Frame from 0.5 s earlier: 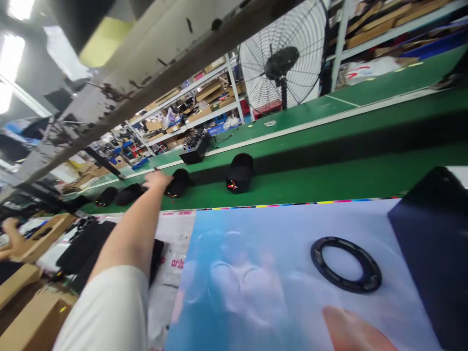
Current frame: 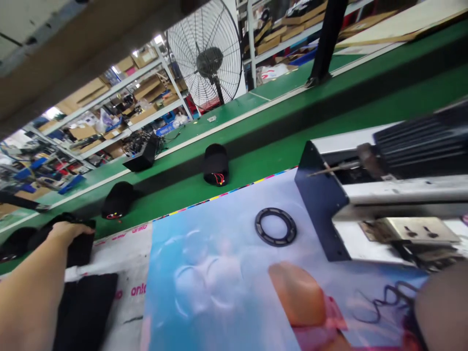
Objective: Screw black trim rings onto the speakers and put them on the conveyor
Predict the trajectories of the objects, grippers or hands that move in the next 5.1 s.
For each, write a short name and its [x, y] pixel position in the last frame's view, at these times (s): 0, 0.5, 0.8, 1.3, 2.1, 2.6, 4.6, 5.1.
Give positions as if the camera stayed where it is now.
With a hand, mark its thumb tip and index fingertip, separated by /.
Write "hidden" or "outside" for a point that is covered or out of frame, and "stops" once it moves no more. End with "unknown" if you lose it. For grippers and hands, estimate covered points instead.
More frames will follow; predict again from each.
black electric screwdriver: hidden [361, 129] [287, 239] [300, 244] [303, 254] outside [266, 222] [277, 236]
black speaker with blue cone: hidden [104, 234] [221, 324] outside outside outside hidden hidden

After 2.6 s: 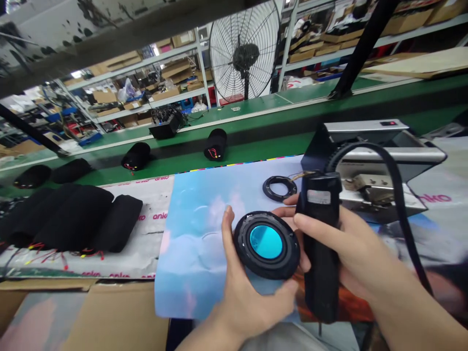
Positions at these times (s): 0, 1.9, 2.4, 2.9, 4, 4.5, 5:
black electric screwdriver: [320, 244] [273, 181] [288, 170] [282, 222] [334, 197] [320, 219] [315, 213]
black speaker with blue cone: [266, 246] hidden hidden hidden [271, 234] stops
black trim ring: [279, 188] hidden hidden hidden [277, 229] [271, 233] [271, 234]
right hand: [287, 213]/[282, 206] [270, 190]/[274, 177] [275, 185]/[279, 163] [295, 265]/[260, 202] [308, 241]/[288, 187] [292, 252]/[285, 214] unknown

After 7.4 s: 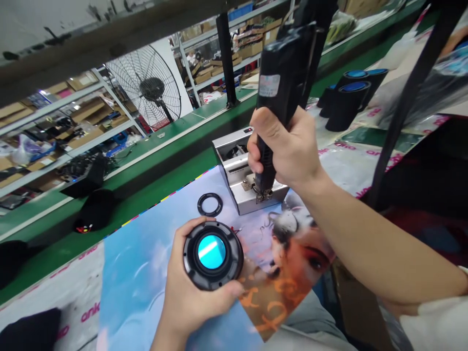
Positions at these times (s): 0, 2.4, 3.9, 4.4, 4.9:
black speaker with blue cone: [214, 254] [214, 253] [207, 252] [226, 280] [208, 253]
left hand: [247, 277]/[209, 221] [249, 287]/[205, 224] [252, 329]/[206, 220] [245, 289]/[218, 262] [238, 299]/[203, 222]

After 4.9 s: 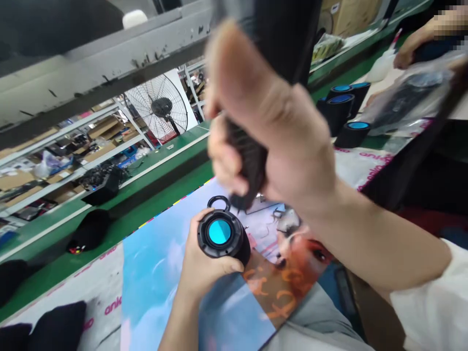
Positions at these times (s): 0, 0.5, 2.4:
black electric screwdriver: hidden [269, 128] [321, 103]
left hand: [249, 264]/[217, 216] [244, 255]/[211, 212] [250, 272]/[199, 215]

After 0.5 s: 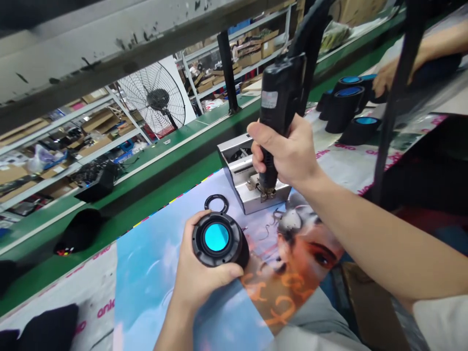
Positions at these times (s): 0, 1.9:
black electric screwdriver: [274, 122] [347, 89]
left hand: [242, 265]/[207, 214] [249, 286]/[195, 217]
right hand: [246, 124]/[261, 134] outside/[320, 67]

